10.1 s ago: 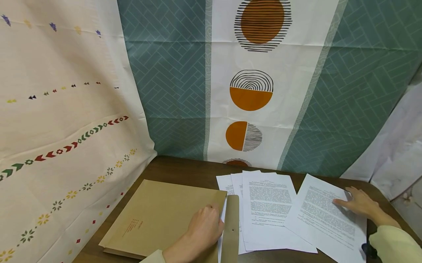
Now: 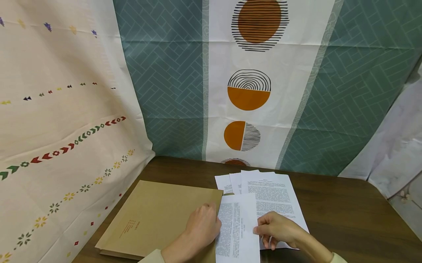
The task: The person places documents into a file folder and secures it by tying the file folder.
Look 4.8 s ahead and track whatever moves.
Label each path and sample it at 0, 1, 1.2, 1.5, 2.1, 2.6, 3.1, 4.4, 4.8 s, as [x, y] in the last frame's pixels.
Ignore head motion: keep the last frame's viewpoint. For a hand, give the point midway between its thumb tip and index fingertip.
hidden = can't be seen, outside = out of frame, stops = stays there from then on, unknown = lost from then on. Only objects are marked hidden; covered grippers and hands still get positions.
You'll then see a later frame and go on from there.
printed white paper sheet: [234, 229] [231, 229] [230, 228] [232, 227] [228, 230] [225, 229] [222, 228] [221, 214] [221, 214]
right hand: [257, 236] [243, 232] [240, 232] [242, 228] [235, 232] [226, 233] [222, 233] [217, 232] [217, 232]

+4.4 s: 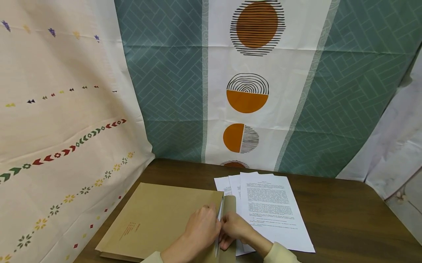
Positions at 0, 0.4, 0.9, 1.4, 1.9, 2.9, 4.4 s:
right hand: [216, 233] [216, 233] [216, 233] [225, 224] [252, 207] [278, 183] [275, 182]

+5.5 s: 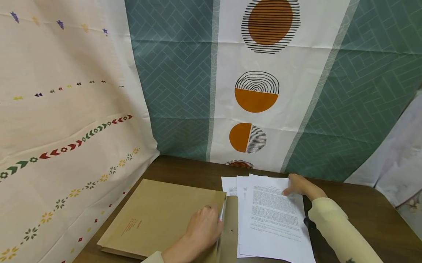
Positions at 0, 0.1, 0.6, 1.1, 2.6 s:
printed white paper sheet: [276, 217] [277, 217] [281, 218] [282, 214] [303, 209]
right hand: [286, 186] [287, 187] [293, 190] [299, 192] [339, 199]

